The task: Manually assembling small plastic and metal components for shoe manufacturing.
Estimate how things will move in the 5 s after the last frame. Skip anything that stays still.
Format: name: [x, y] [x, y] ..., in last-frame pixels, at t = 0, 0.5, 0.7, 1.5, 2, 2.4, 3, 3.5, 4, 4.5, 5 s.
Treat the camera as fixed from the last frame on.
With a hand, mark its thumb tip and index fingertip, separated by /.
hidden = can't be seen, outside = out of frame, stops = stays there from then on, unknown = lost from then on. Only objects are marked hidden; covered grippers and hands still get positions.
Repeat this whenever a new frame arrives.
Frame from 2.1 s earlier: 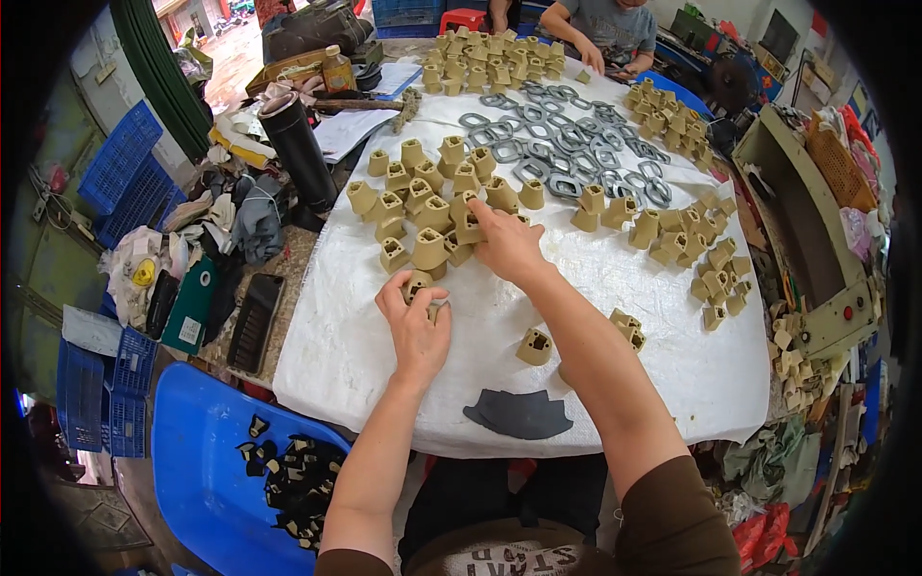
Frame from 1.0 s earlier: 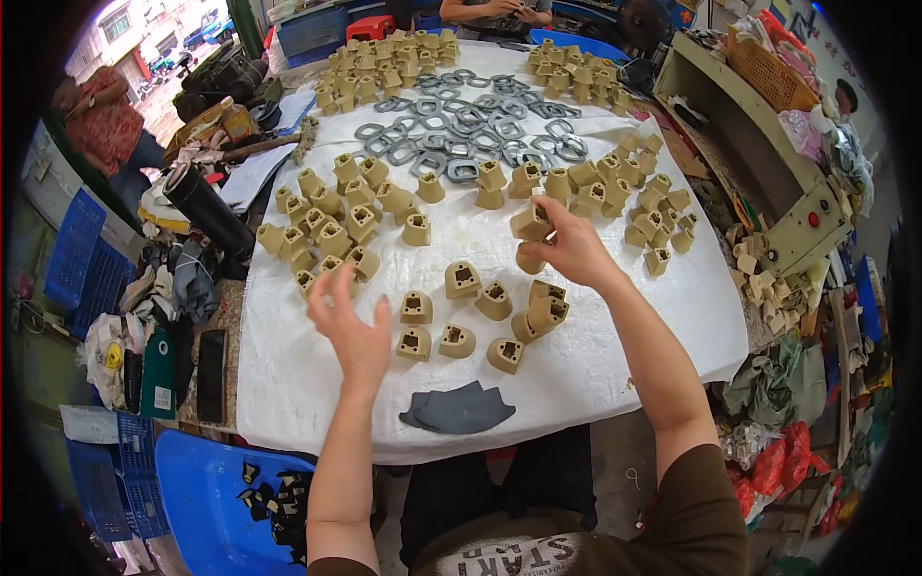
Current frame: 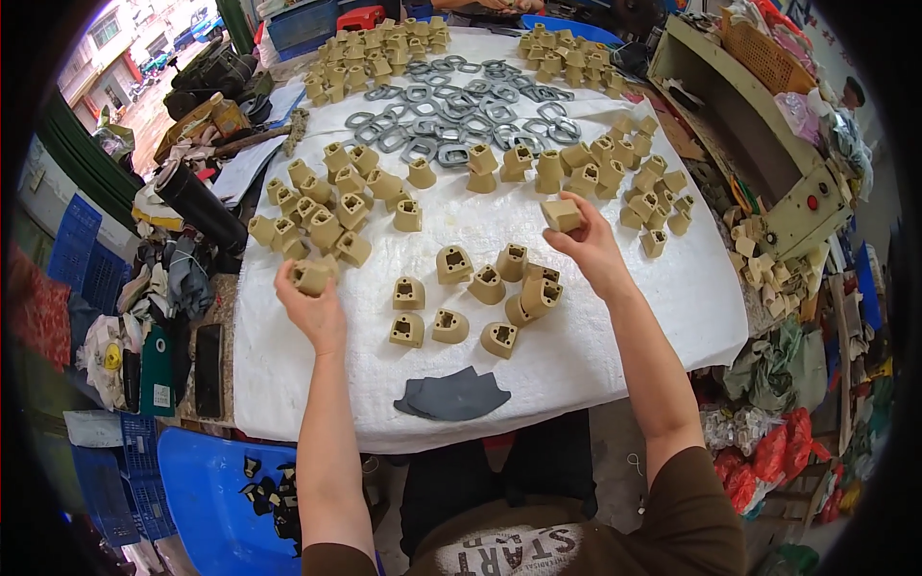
tan plastic shoe heel: [562, 215] [580, 319] [563, 333] stops
tan plastic shoe heel: [310, 276] [447, 321] [483, 343] [513, 368] [472, 346] [478, 338] [388, 350] [395, 360] [391, 364] [399, 363] [399, 363]
tan plastic shoe heel: [326, 268] [466, 322] [500, 347] [540, 376] [605, 321] [588, 292] [585, 304] stops
dark grey leather heel cover: [454, 396] [454, 396] [454, 396] [454, 396] [454, 396] [454, 396] [454, 396] [444, 389] [465, 393] [510, 343] [439, 415]
left hand: [329, 278]/[293, 260] [452, 337]/[447, 293] [482, 356]/[484, 315] [526, 390]/[517, 335] [483, 357]/[479, 314] [478, 354]/[482, 311] [398, 363]/[382, 320] [391, 382]/[398, 333] [388, 379]/[386, 336] [389, 389]/[379, 346] [445, 418]/[462, 393]
right hand: [545, 237]/[559, 197] [574, 343]/[585, 290] [565, 354]/[573, 304] [520, 404]/[530, 354] [585, 342]/[604, 306] [572, 298]/[595, 281] [585, 314]/[597, 294] [480, 411]/[478, 392] [488, 416]/[488, 401] [521, 372]/[519, 355] [586, 343]/[597, 317]

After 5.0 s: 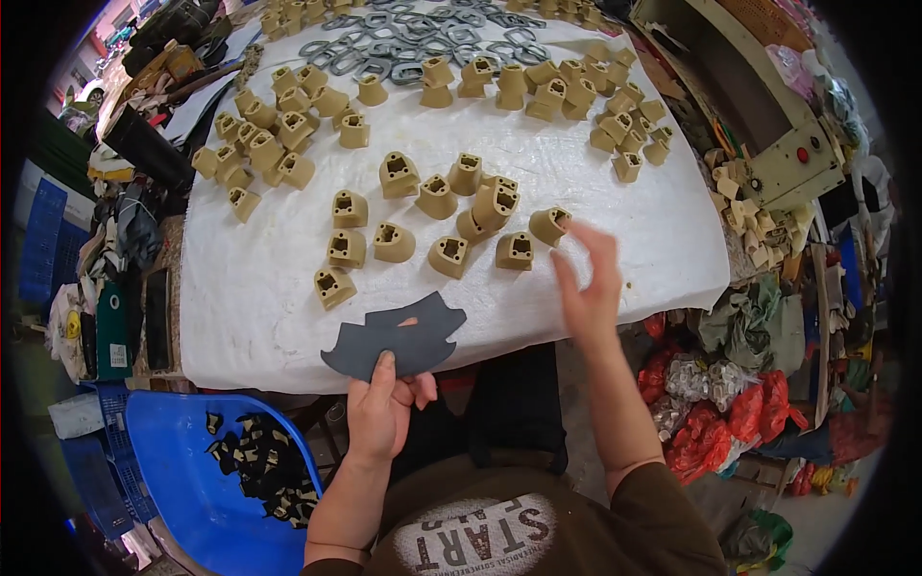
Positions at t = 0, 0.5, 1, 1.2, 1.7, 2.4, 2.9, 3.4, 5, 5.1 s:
tan plastic shoe heel: [549, 225] [570, 265] [579, 265] [511, 361] [442, 395] [449, 377] [448, 367] [453, 394] [441, 404] [441, 405]
dark grey leather heel cover: [386, 350] [401, 350] [409, 346] [400, 352] [412, 369] [426, 372] [443, 356] [439, 374] [371, 384] [371, 385]
left hand: [385, 350]/[406, 321] [386, 353]/[419, 326] [383, 355]/[403, 321] [385, 365]/[400, 324] [406, 383]/[433, 335] [402, 382]/[426, 341] [444, 381]/[433, 336] [431, 385]/[463, 356] [438, 423]/[422, 416] [431, 428]/[419, 415]
right hand: [548, 265]/[559, 233] [562, 268]/[578, 245] [570, 286]/[587, 239] [508, 386]/[532, 312] [445, 419]/[457, 371] [456, 396]/[455, 356] [465, 384]/[456, 365] [464, 419]/[456, 382] [442, 429]/[448, 399] [444, 429]/[449, 399]

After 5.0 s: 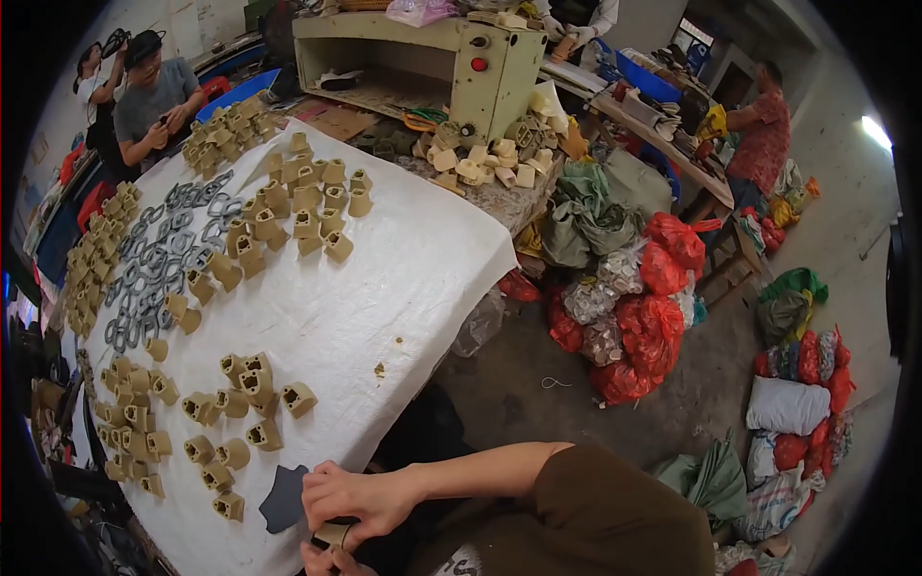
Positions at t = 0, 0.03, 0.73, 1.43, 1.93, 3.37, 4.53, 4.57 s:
tan plastic shoe heel: [331, 537] [332, 538] [322, 553] [331, 527] [310, 519] [328, 522] [311, 540] [311, 540]
dark grey leather heel cover: [320, 544] [320, 545] [309, 555] [339, 519] [314, 509] [323, 510] [308, 536] [308, 536]
left hand: [337, 551]/[338, 550] [335, 557]/[334, 551] [325, 546]/[319, 523] [347, 526]/[328, 514] [321, 520]/[306, 508] [305, 517]/[332, 490] [298, 540]/[300, 508] [294, 541]/[298, 510]
right hand: [351, 551]/[333, 531] [351, 551]/[331, 532] [354, 562]/[321, 550] [336, 514]/[336, 511] [356, 529]/[316, 520] [348, 527]/[330, 525] [340, 552]/[291, 535] [337, 552]/[289, 536]

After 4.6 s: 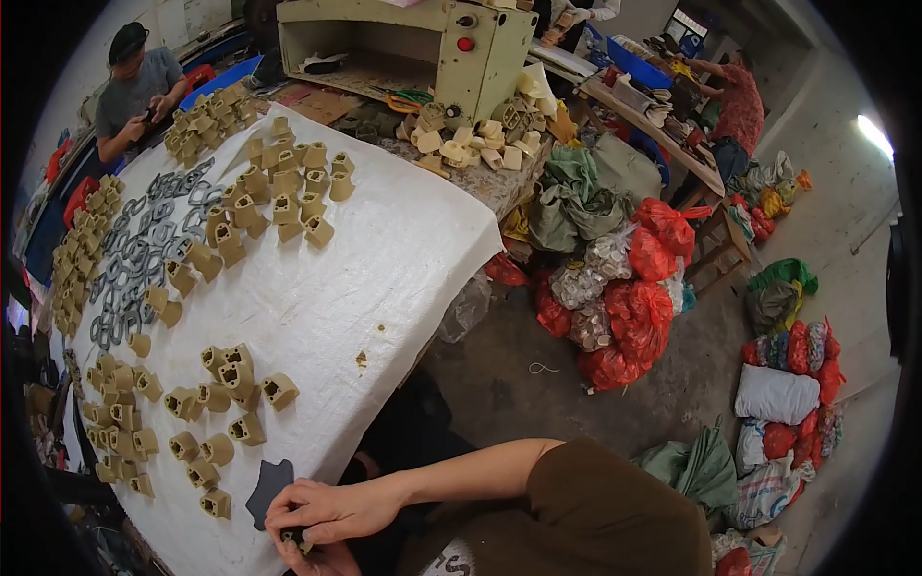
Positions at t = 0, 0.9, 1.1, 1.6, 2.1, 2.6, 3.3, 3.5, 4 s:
tan plastic shoe heel: [298, 537] [333, 542] [319, 546] [312, 547] [302, 494] [316, 514] [318, 520] [316, 517] [300, 512]
dark grey leather heel cover: [295, 533] [337, 533] [332, 529] [322, 520] [312, 510] [304, 510] [305, 510] [303, 506] [291, 514]
left hand: [282, 538]/[285, 506] [332, 553]/[314, 507] [318, 542]/[300, 506] [291, 536]/[291, 511] [327, 500]/[269, 491] [315, 524]/[291, 494] [303, 520]/[306, 494] [292, 520]/[298, 493] [277, 524]/[300, 495]
right hand: [324, 549]/[276, 533] [300, 540]/[320, 538] [292, 535]/[299, 541] [308, 541]/[288, 539] [315, 496]/[284, 464] [329, 504]/[300, 491] [307, 513]/[290, 514] [311, 505]/[289, 506] [314, 513]/[297, 503]

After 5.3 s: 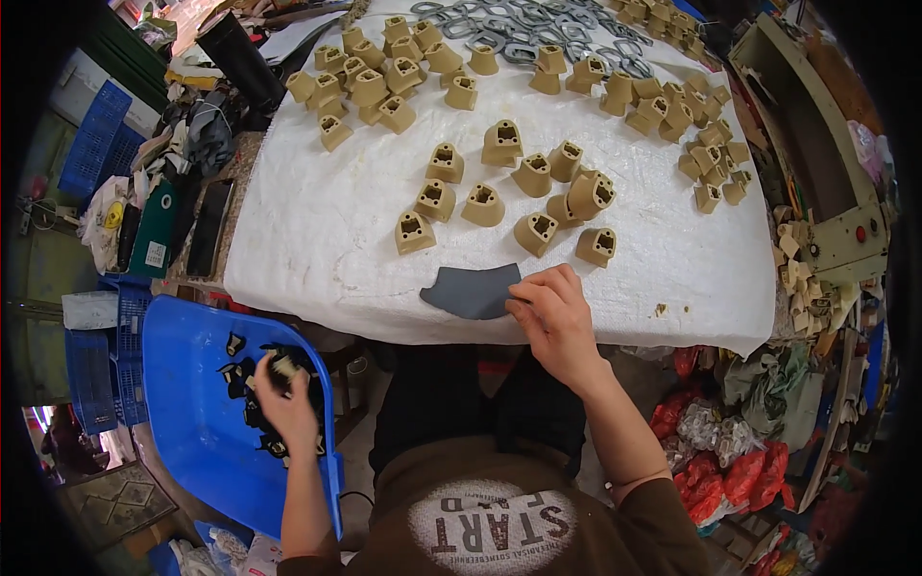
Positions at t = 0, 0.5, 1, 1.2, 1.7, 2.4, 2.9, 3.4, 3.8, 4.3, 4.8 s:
tan plastic shoe heel: [596, 246] [596, 246] [596, 246] [596, 246] [596, 246] [596, 246] [588, 273] [536, 362] [521, 363] [515, 352] [512, 342]
dark grey leather heel cover: [471, 291] [461, 287] [471, 279] [544, 251] [536, 300] [490, 297] [474, 310] [480, 322] [472, 332] [466, 339] [490, 332]
left hand: [298, 377]/[269, 357] [316, 354]/[307, 330] [462, 333]/[475, 303] [461, 335]/[471, 297] [466, 335]/[474, 305] [476, 301]/[510, 284] [455, 310]/[482, 283] [469, 329]/[492, 291] [478, 343]/[506, 304] [476, 349]/[498, 306] [475, 349]/[492, 320]
right hand: [511, 309]/[514, 293] [486, 307]/[494, 302] [499, 279]/[502, 279] [571, 270]/[565, 270] [560, 318]/[572, 309] [595, 270]/[616, 243] [587, 295]/[601, 256] [521, 388]/[561, 325] [506, 390]/[540, 340] [504, 373]/[531, 327] [514, 370]/[526, 333]

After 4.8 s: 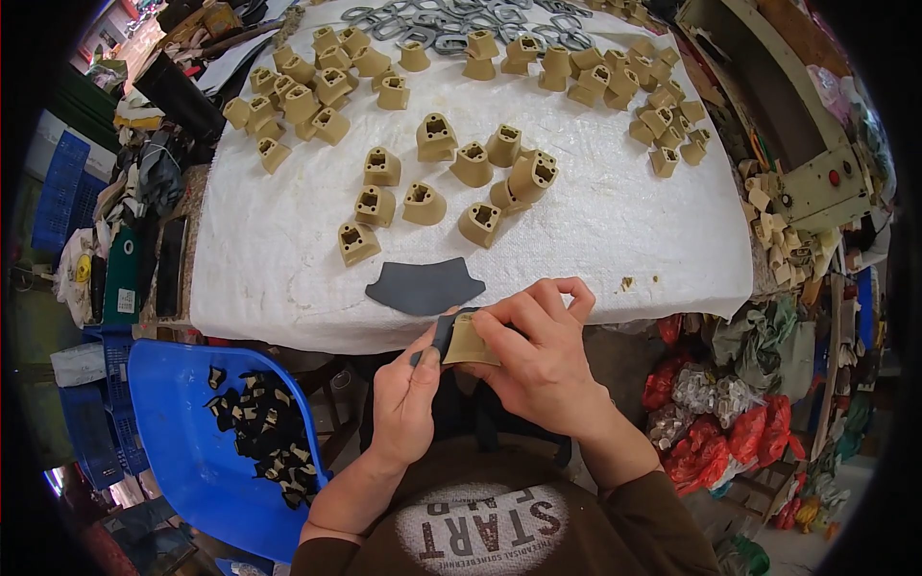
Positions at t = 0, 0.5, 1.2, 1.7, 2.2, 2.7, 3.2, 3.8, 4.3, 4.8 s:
tan plastic shoe heel: [468, 340] [472, 338] [469, 343] [482, 348] [444, 337] [458, 337] [436, 328] [428, 324] stops
dark grey leather heel cover: [444, 333] [462, 318] [451, 329] [462, 343] [434, 333] [441, 344] [464, 320] stops
left hand: [430, 352]/[447, 320] [466, 367]/[454, 310] [444, 348]/[442, 326] [448, 344]/[451, 335] [436, 346]/[431, 343] [459, 355]/[456, 349] [404, 327]/[407, 322] [389, 322]/[397, 323] stops
right hand: [475, 368]/[478, 329] [483, 351]/[479, 329] [475, 365]/[474, 331] [471, 381]/[483, 330] [494, 356]/[495, 337] [480, 354]/[481, 356] [511, 358]/[508, 347] [503, 365]/[516, 352] [549, 323]/[540, 286] [599, 334]/[599, 300]

